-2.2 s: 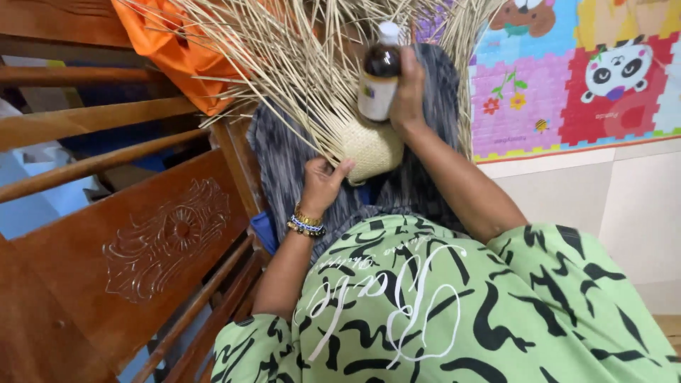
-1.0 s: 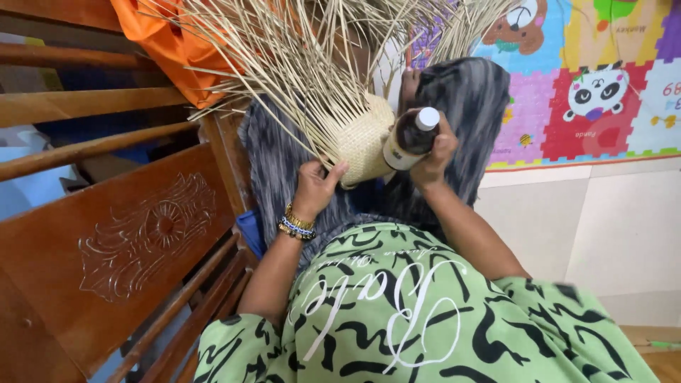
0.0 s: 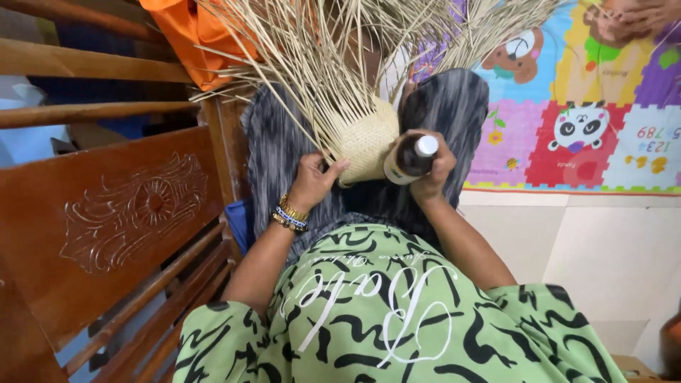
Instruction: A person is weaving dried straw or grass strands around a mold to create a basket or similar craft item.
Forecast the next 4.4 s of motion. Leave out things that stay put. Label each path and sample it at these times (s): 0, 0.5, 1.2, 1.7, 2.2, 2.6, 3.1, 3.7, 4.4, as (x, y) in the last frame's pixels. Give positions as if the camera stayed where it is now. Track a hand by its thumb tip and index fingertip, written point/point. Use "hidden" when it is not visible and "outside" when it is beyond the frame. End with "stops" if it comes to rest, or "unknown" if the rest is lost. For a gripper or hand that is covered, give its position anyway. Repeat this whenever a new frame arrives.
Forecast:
brown bottle with white cap: (411, 159) (408, 167) (389, 93) (397, 87) (360, 184) (359, 201) (367, 196) (338, 205) (375, 84)
partly woven straw basket: (363, 140) (365, 138) (358, 145) (357, 142) (355, 134) (351, 135) (360, 127) (357, 122) (350, 145)
left hand: (349, 163)/(346, 158) (349, 160)/(347, 156) (332, 146)/(326, 170) (328, 138)/(320, 162) (315, 134)/(317, 158) (306, 129)/(316, 153) (316, 122)/(344, 137) (313, 122)/(337, 126) (310, 135)/(317, 158)
right hand: (435, 163)/(402, 134) (434, 173)/(410, 143) (416, 77)/(394, 73) (434, 67)/(403, 62) (379, 199)/(355, 156) (368, 214)/(357, 173) (378, 217)/(359, 167) (350, 224)/(334, 176) (412, 68)/(368, 64)

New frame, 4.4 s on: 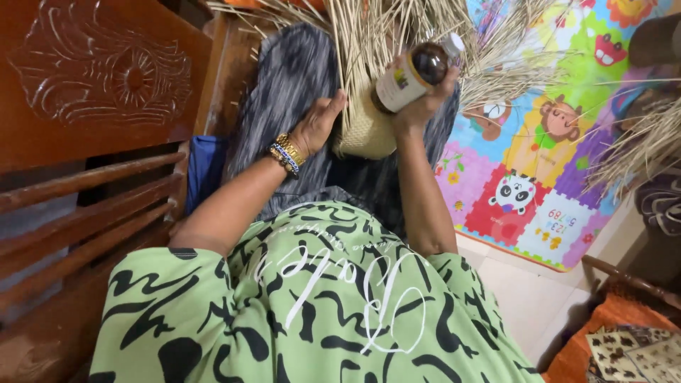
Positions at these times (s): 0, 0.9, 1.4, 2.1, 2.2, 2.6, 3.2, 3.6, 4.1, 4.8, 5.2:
brown bottle with white cap: (416, 76) (402, 139) (412, 134) (419, 77) (432, 59) (466, 48) (444, 68) (405, 31) outside stops
partly woven straw basket: (368, 121) (378, 115) (378, 114) (372, 130) (375, 128) (379, 128) (381, 123) (379, 124) (383, 115) (386, 119) (387, 122)
left hand: (339, 95)/(327, 123) (350, 106)/(339, 138) (358, 131)/(352, 133) (356, 138)/(354, 138) (353, 139)/(357, 131) (357, 141)/(361, 132) (357, 137)/(358, 130) (356, 139)/(356, 136) (364, 115)/(360, 113) (373, 112)/(365, 109) (372, 113)/(364, 111)
right hand: (455, 75)/(417, 55) (447, 144)/(410, 126) (445, 143)/(415, 124) (458, 81)/(430, 62) (474, 63)/(436, 48) (454, 59)/(473, 47) (422, 90)/(441, 64) (388, 54)/(406, 17) (457, 38)/(459, 24) (380, 78)/(383, 83) (384, 92)/(388, 92)

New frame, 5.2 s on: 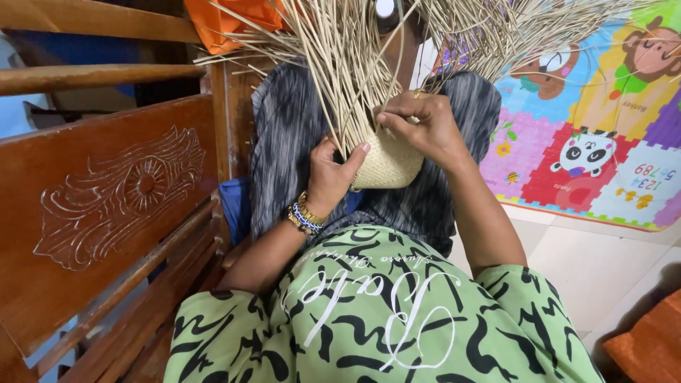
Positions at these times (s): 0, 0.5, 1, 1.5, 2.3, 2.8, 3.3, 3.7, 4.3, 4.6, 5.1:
partly woven straw basket: (387, 153) (384, 155) (385, 151) (384, 156) (383, 152) (372, 120) (363, 92) (379, 97) (416, 50) (374, 115) (366, 111)
left hand: (369, 148)/(361, 144) (368, 152)/(358, 143) (372, 145)/(361, 136) (360, 129)/(351, 118) (316, 52)/(280, 22) (358, 109)/(326, 74) (379, 143)/(339, 87) (391, 143)/(342, 89) (379, 113)/(352, 63) (363, 153)/(341, 108) (375, 169)/(341, 113)
right hand: (378, 122)/(382, 120) (365, 116)/(370, 118) (365, 125)/(370, 119) (415, 104)/(389, 119) (382, 258)/(371, 232) (575, 188)/(515, 171) (402, 79)/(390, 81) (432, 91)/(400, 70) (461, 77)/(420, 59) (425, 89)/(391, 81) (402, 75)/(396, 80)

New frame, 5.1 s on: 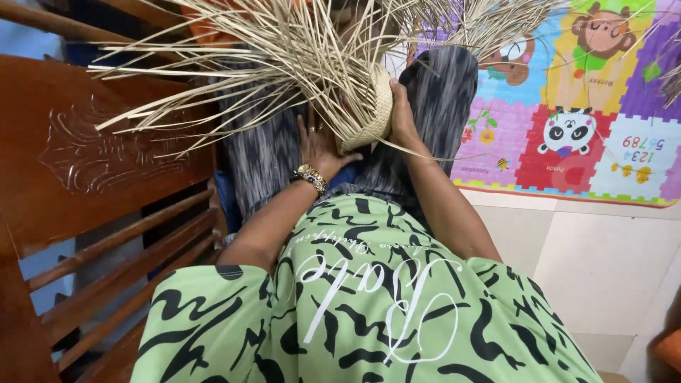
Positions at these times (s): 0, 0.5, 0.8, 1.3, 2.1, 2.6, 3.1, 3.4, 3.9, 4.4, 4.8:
partly woven straw basket: (360, 109) (366, 115) (366, 107) (355, 120) (384, 102) (355, 130) (363, 137) (357, 114) (346, 135) (365, 141) (363, 123)
left hand: (370, 162)/(336, 110) (365, 173)/(327, 106) (379, 149)/(366, 139) (368, 175)/(340, 135) (375, 123)/(378, 91) (369, 156)/(342, 110) (371, 167)/(339, 107) (372, 165)/(342, 112) (358, 160)/(314, 95) (348, 186)/(338, 115) (320, 166)/(310, 132)
right hand: (391, 71)/(387, 82) (401, 106)/(408, 84) (345, 147)/(387, 75) (272, 71)/(269, 53) (335, 168)/(338, 150) (327, 61)/(321, 55) unknown

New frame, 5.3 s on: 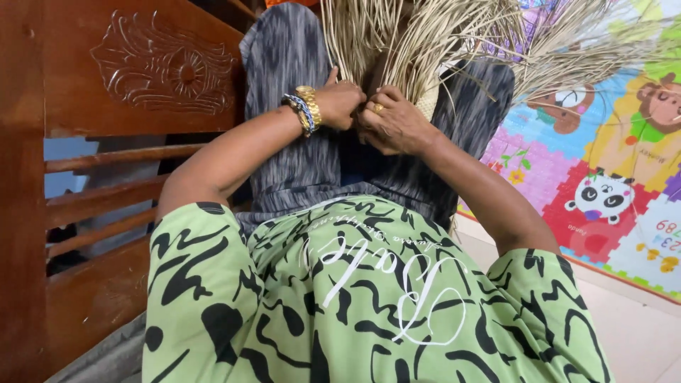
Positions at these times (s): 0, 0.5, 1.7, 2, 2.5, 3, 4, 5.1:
partly woven straw basket: (402, 94) (395, 104) (398, 81) (395, 82) (397, 93) (401, 88) (402, 102) (421, 101)
round wooden mold: (376, 72) hidden (374, 69) (374, 71) (368, 75) (372, 65) (388, 64) (397, 76)
left hand: (348, 120)/(352, 109) (290, 41)/(290, 1) (354, 108)/(360, 113) (354, 107)/(356, 111) (302, 90)/(303, 95) (277, 56)/(275, 62) (399, 122)/(391, 107) (379, 125)/(386, 121)
right hand: (362, 133)/(368, 122) (352, 147)/(351, 140) (366, 125)/(365, 113) (363, 129)/(358, 119) (358, 132)/(369, 123) (348, 127)/(359, 121) (418, 140)/(415, 129) (385, 142)/(380, 133)

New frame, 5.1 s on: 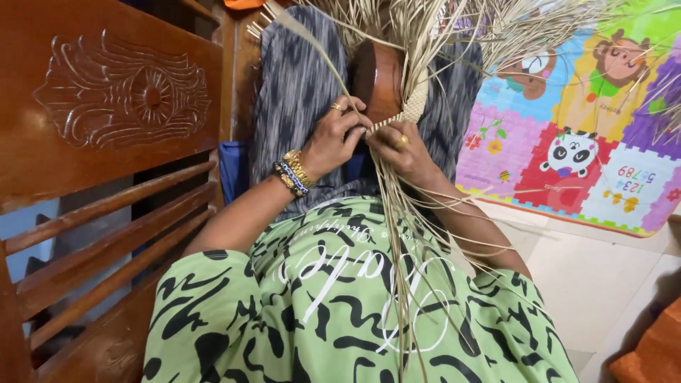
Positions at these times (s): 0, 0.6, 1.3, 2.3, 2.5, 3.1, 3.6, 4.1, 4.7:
left hand: (364, 129)/(370, 125) (365, 131)/(368, 122) (360, 128)/(368, 125) (358, 129)/(368, 124) (360, 130)/(371, 123) (360, 125)/(373, 122) (375, 125)/(376, 122) (382, 129)/(379, 119) (381, 128)/(383, 122)
right hand: (371, 149)/(366, 139) (372, 146)/(370, 144) (372, 141)/(372, 139) (373, 145)/(369, 144) (372, 131)/(368, 126) (375, 134)/(371, 131) (383, 139)/(376, 136) (387, 138)/(381, 127) (391, 137)/(387, 120)

